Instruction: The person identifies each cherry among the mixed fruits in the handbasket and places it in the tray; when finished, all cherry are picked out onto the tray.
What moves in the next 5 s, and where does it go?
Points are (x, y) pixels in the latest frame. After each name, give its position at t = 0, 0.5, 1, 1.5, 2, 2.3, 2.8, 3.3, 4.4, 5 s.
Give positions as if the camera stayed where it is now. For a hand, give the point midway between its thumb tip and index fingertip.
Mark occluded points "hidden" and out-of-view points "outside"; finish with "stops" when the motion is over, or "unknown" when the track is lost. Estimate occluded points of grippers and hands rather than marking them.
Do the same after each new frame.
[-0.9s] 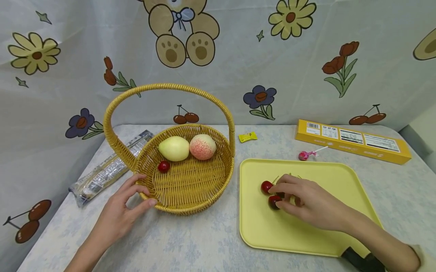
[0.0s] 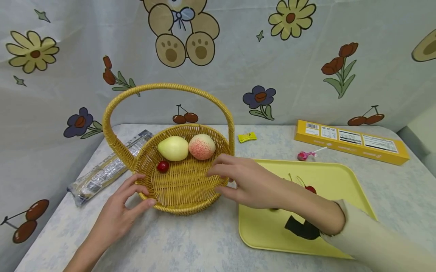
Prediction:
red cherry: (163, 166) (163, 166) (163, 166) (163, 166) (164, 171) (164, 172) (175, 166) (196, 173) (300, 194) (308, 198)
right hand: (213, 183) (172, 166) (164, 164) (157, 167) (167, 179) (170, 178) (178, 175) (194, 178) (298, 196) (305, 200)

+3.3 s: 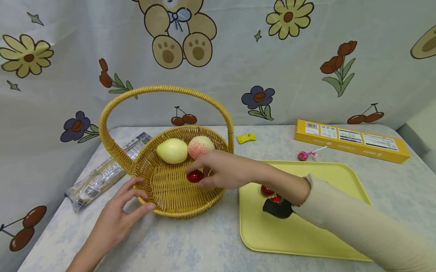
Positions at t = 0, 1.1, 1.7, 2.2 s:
red cherry: (195, 176) (301, 195) (309, 199) (311, 199)
right hand: (193, 181) (299, 198) (307, 201) (308, 202)

